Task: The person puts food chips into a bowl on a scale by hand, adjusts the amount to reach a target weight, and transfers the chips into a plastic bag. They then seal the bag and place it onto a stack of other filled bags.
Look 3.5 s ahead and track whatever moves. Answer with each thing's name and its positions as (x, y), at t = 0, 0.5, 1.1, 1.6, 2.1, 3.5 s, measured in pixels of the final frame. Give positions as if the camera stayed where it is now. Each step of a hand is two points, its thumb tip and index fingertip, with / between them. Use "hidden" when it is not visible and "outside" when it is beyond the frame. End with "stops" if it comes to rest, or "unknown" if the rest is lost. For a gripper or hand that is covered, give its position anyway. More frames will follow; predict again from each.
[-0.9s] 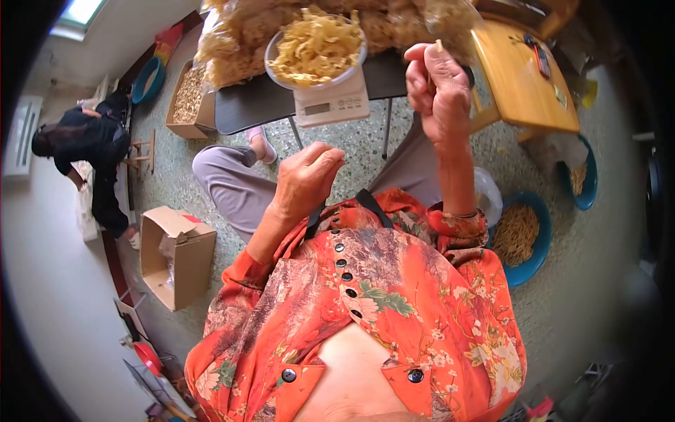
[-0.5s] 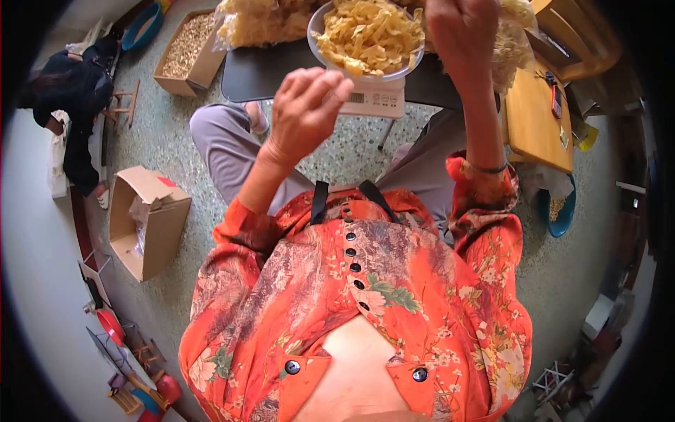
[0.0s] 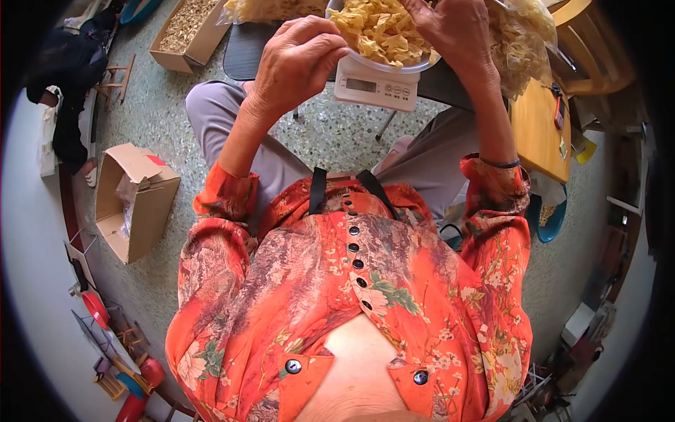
left hand: (341, 52)/(344, 41) (351, 43)/(337, 2) (358, 55)/(345, 14) (386, 91)/(383, 26) (385, 78)/(377, 19) unknown
right hand: outside (465, 51)/(470, 49) (440, 14)/(445, 6) outside (478, 28)/(479, 29) (391, 12)/outside

